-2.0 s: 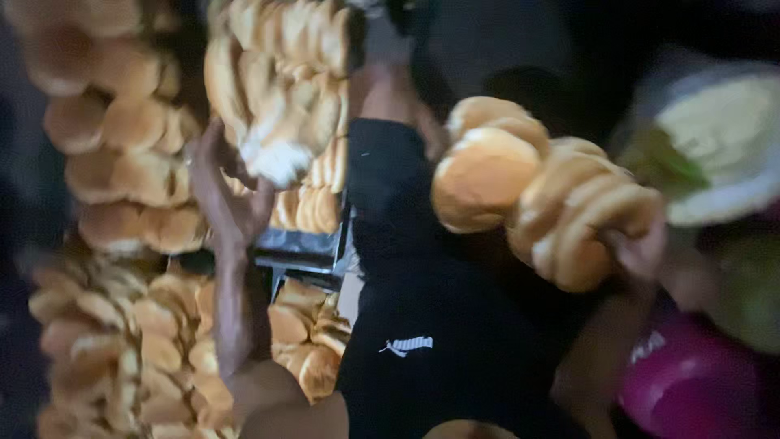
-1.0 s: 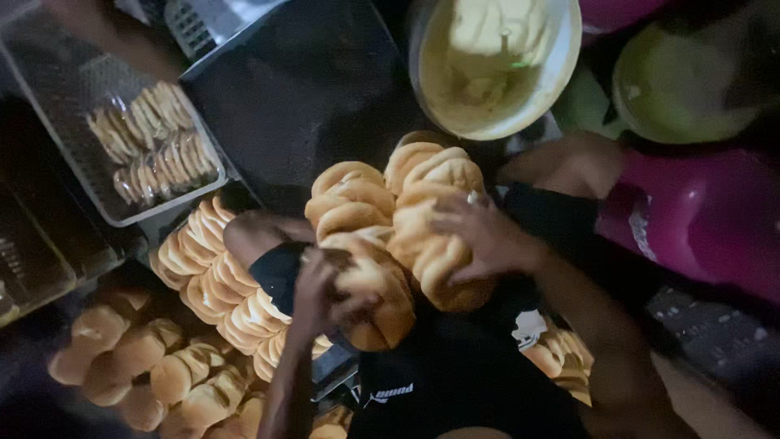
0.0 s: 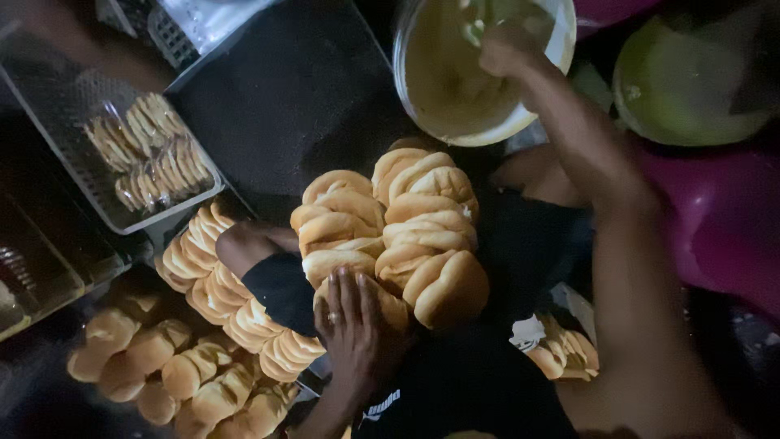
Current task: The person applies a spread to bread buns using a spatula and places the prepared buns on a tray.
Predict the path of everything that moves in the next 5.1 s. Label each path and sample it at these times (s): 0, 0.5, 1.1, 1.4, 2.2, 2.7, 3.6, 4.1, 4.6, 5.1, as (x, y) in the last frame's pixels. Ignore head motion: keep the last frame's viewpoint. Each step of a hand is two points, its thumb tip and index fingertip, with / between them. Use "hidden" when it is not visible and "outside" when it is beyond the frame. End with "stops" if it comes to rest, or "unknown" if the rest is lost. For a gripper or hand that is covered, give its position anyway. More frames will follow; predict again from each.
green plastic spatula: (475, 29) (461, 47) (355, 162) (355, 175) (425, 59) (464, 45) (463, 54) (370, 149) (353, 181) (372, 129)
sliced golden bun: (366, 310) (367, 303) (340, 188) (325, 185) (282, 119) (288, 51) hidden hidden hidden hidden
sliced golden bun: hidden hidden hidden hidden hidden (357, 329) (364, 292) (300, 208) (321, 192) (273, 168)
left hand: (410, 322)/(358, 270) (382, 318)/(351, 268) (296, 175)/(333, 156) (297, 172)/(322, 159) (289, 108)/(268, 90) (299, 111)/(270, 75) (392, 311)/(340, 264) (256, 202)/(290, 180) (291, 174)/(316, 163) (271, 174)/(272, 158)
right hand: (486, 63)/(492, 58) (469, 47)/(461, 36) (389, 169)/(369, 139) (392, 165)/(362, 150) (474, 67)/(461, 48) (483, 61)/(479, 50) (495, 71)/(484, 62) (397, 156)/(390, 146) (391, 165)/(363, 157) (414, 126)/(393, 104)

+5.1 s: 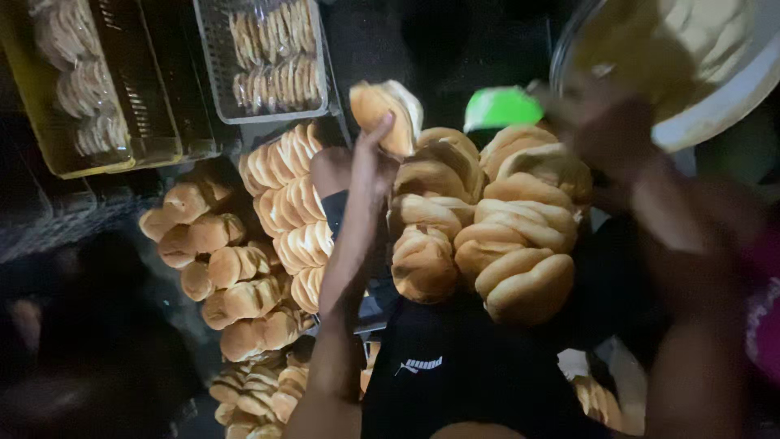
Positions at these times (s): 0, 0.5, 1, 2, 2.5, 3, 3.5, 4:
green plastic spatula: (505, 107) (594, 36) (636, 39) (597, 77) (462, 132) (473, 122) (565, 60) (616, 72)
sliced golden bun: (386, 116) (406, 79) (437, 17) (437, 17) hidden hidden hidden hidden
sliced golden bun: hidden hidden (409, 275) (407, 222) (433, 154) (410, 117) (398, 86) (430, 27)
left hand: (381, 121)/(386, 107) (414, 80)/(407, 58) (391, 174)/(379, 158) (406, 207)/(398, 159) (394, 116)/(427, 114) (409, 108)/(424, 101) (405, 85)/(395, 68) (413, 97)/(400, 81)
right hand: (549, 118)/(539, 88) (643, 64)/(637, 46) (640, 77)/(643, 62) (650, 93)/(652, 74) (494, 141)/(481, 118) (527, 135)/(500, 104) (620, 78)/(609, 59) (637, 77)/(654, 65)

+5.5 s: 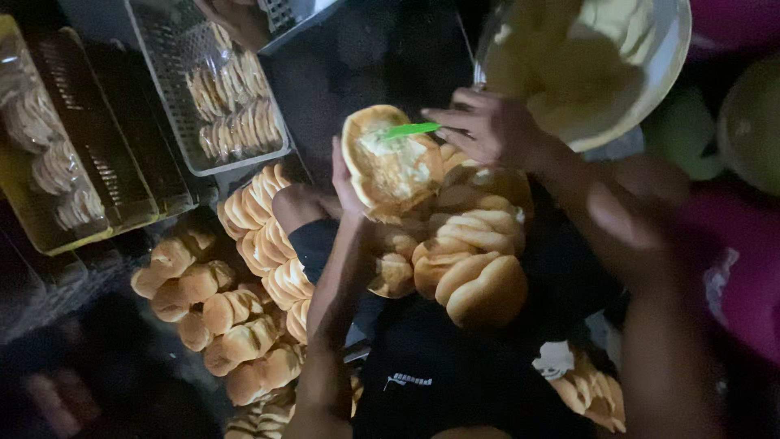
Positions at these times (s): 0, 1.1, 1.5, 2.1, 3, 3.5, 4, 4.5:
green plastic spatula: (408, 129) (479, 56) (517, 54) (479, 87) (416, 140) (408, 138) (507, 45) (544, 55)
sliced golden bun: (390, 161) (319, 103) (355, 71) (363, 38) hidden hidden hidden hidden
sliced golden bun: hidden (388, 274) (388, 274) (390, 282) (366, 186) (366, 148) (320, 109) (352, 59)
left hand: (330, 143)/(367, 123) (333, 107)/(317, 89) (353, 99)/(350, 80) (392, 291)/(379, 266) (328, 162)/(355, 154) (354, 147)/(364, 137) (333, 109)/(325, 99) (361, 92)/(354, 93)
right hand: (444, 137)/(432, 117) (526, 72)/(515, 47) (546, 65)/(560, 53) (583, 63)/(584, 63) (448, 145)/(439, 128) (447, 158)/(414, 118) (557, 60)/(545, 43) (563, 66)/(574, 52)

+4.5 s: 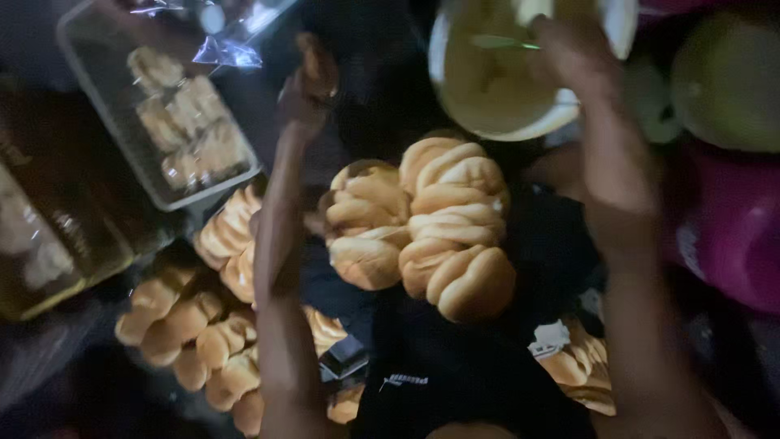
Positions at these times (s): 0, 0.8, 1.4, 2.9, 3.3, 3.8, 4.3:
green plastic spatula: (509, 43) (514, 70) (381, 151) (536, 14) (527, 27) (497, 87) (390, 183)
sliced golden bun: (366, 262) (350, 243) (367, 195) (314, 58) (314, 58) hidden hidden
sliced golden bun: hidden hidden hidden (370, 256) (379, 243) (372, 252) (361, 210)
left hand: (330, 99)/(323, 100) (373, 234)/(372, 209) (328, 154)/(360, 141) (330, 115)/(313, 84) (404, 271)/(397, 237) (364, 258)/(369, 227) (315, 204)/(340, 176)
right hand: (529, 52)/(538, 37) (544, 70)/(544, 62) (424, 149)/(415, 141) (561, 51)/(574, 34) (542, 75)/(550, 66) (541, 82)/(535, 66) (416, 186)/(417, 178)

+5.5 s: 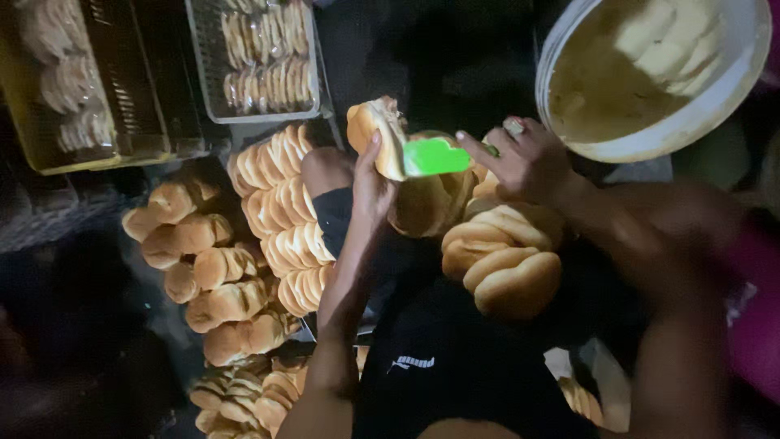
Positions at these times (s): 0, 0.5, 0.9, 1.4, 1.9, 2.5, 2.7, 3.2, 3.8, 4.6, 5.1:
green plastic spatula: (436, 156) (579, 39) (637, 40) (613, 90) (595, 127) (642, 66) (654, 51) (588, 97) (444, 164) (455, 122) (449, 186)
sliced golden bun: (378, 137) (391, 102) (391, 34) (413, 17) (413, 17) hidden hidden hidden hidden hidden hidden
sliced golden bun: hidden hidden hidden (412, 189) (401, 186) (406, 165) (387, 181) (388, 191) (423, 180) (377, 153) (397, 151)
left hand: (376, 139)/(392, 127) (398, 89)/(388, 70) (394, 71)/(392, 48) (403, 197)/(417, 173) (408, 209)/(392, 143) (356, 142)/(383, 132) (350, 150)/(382, 141) (352, 150)/(387, 145) (390, 128)/(416, 135) (355, 145)/(382, 132) (384, 145)/(402, 131)
right hand: (490, 155)/(465, 134) (627, 69)/(623, 42) (665, 77)/(666, 60) (658, 87)/(658, 89) (598, 117)/(600, 120) (639, 89)/(637, 79) (633, 84)/(635, 77) (618, 105)/(613, 95) (490, 165)/(467, 143) (491, 133)/(475, 111) (492, 176)/(474, 163)

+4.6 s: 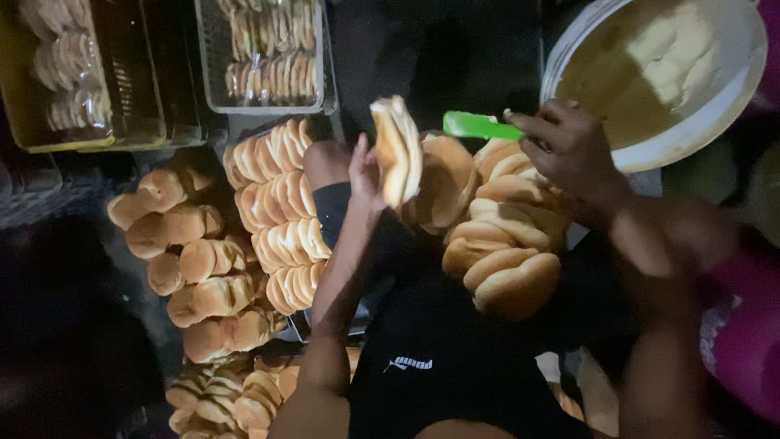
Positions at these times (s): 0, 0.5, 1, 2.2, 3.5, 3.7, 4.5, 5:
green plastic spatula: (483, 127) (469, 189) (605, 80) (595, 125) (581, 77) (583, 71) (608, 42) (496, 92)
sliced golden bun: (396, 151) (416, 151) (401, 94) hidden hidden hidden hidden hidden
sliced golden bun: hidden hidden (392, 192) (364, 143) (382, 81) (401, 91) (465, 29) hidden
sliced golden bun: hidden hidden (459, 172) (459, 172) (459, 172) (459, 172) (458, 175) (459, 137)
left hand: (376, 140)/(403, 131) (404, 144)/(422, 132) (433, 87)/(426, 68) (381, 160)/(374, 134) (380, 82)/(386, 76) (406, 80)/(404, 72) (443, 188)/(462, 139) (419, 136)/(445, 119)
right hand: (517, 141)/(504, 119) (512, 184)/(496, 169) (632, 124)/(630, 94) (632, 132)/(629, 120) (621, 104)/(614, 83) (628, 96)/(621, 77) (599, 74)/(584, 88) (498, 134)/(483, 132)

